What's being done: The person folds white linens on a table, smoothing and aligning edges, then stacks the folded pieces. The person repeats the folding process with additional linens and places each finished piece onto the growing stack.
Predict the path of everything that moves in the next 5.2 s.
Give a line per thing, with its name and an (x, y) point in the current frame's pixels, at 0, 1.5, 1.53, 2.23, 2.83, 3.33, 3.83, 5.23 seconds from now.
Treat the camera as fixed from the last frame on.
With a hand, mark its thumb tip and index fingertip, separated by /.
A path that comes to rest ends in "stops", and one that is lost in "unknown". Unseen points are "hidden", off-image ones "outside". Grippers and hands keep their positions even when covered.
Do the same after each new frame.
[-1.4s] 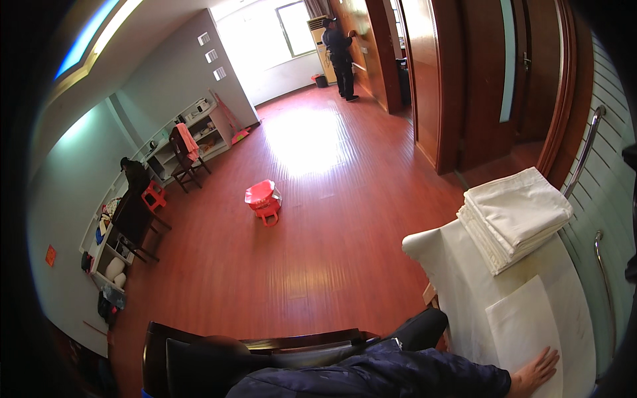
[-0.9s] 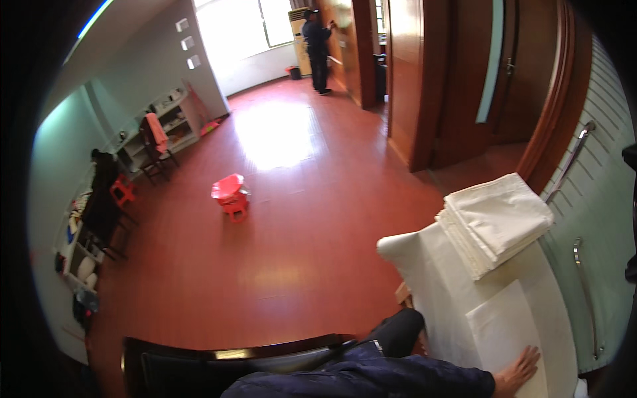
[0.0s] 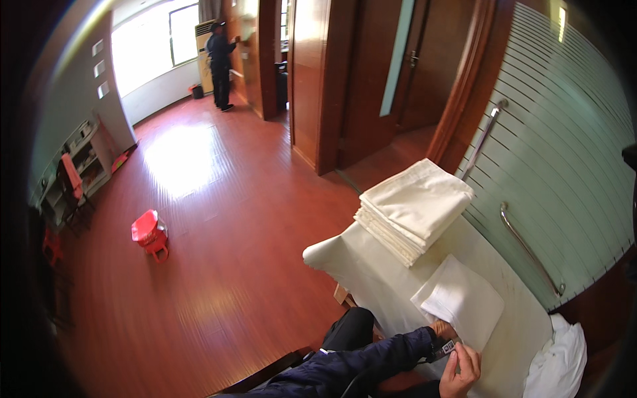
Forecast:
folded white linen: (460, 303) (445, 294) (445, 294) (463, 313) (459, 314) (460, 314) (465, 320) (472, 318)
left hand: (468, 324)/(471, 326) (425, 277)/(428, 277) (424, 277)/(427, 276) (444, 297)/(443, 296) (448, 290)/(450, 280) (457, 305)/(462, 283) (461, 309)/(466, 285) (459, 315)/(468, 287)
right hand: (458, 353)/(459, 345) (446, 318)/(452, 307) (447, 317)/(452, 306) (467, 334)/(473, 323) (460, 339)/(467, 328) (463, 334)/(468, 324) (448, 354)/(462, 341) (469, 316)/(490, 305)

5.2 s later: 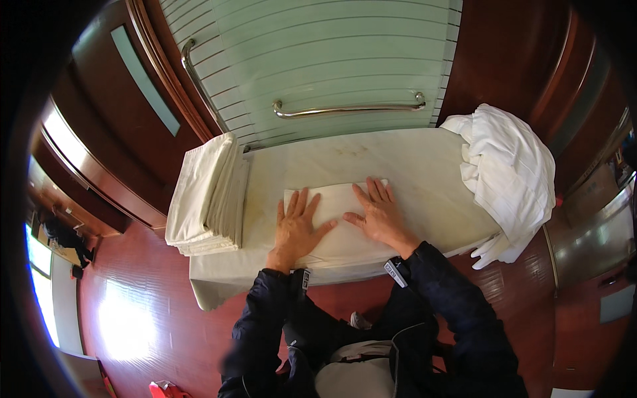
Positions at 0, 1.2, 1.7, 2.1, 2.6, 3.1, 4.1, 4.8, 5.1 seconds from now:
folded white linen: (337, 223) (337, 223) (337, 223) (337, 226) (173, 206) (193, 192) stops
left hand: (334, 226)/(317, 197) (312, 276)/(311, 237) (291, 265)/(294, 248) (285, 264)/(276, 255) (211, 270)/(210, 259) (185, 223)/(183, 219) (233, 223)/(224, 212) (187, 219)/(173, 213) (186, 229)/(177, 230)
right hand: (346, 216)/(358, 185) (352, 258)/(366, 214) (311, 272)/(313, 236) (311, 243)/(303, 218) (187, 140)/(193, 159) (222, 144)/(230, 144) (240, 148)/(249, 141) (361, 223)/(361, 205) (422, 234)/(425, 213)

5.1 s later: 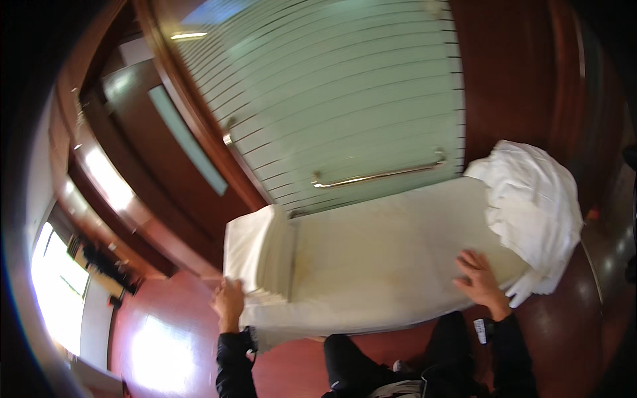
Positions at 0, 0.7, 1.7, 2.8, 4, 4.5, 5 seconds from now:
loose white linen: (533, 203) (533, 203) (500, 207) (427, 274) (442, 253) (404, 270) (395, 295)
left hand: (238, 283)/(229, 283) (344, 301)/(337, 290) (348, 301)/(340, 289) (359, 306)/(356, 292) (341, 266)/(338, 256) (398, 279)/(394, 275) (329, 253)/(344, 250)
right hand: (454, 282)/(456, 262) (520, 227)/(518, 221) (432, 241)/(433, 238) (455, 258)/(456, 252) (553, 224)/(542, 224) (419, 329)/(404, 313) (413, 366)/(407, 353)

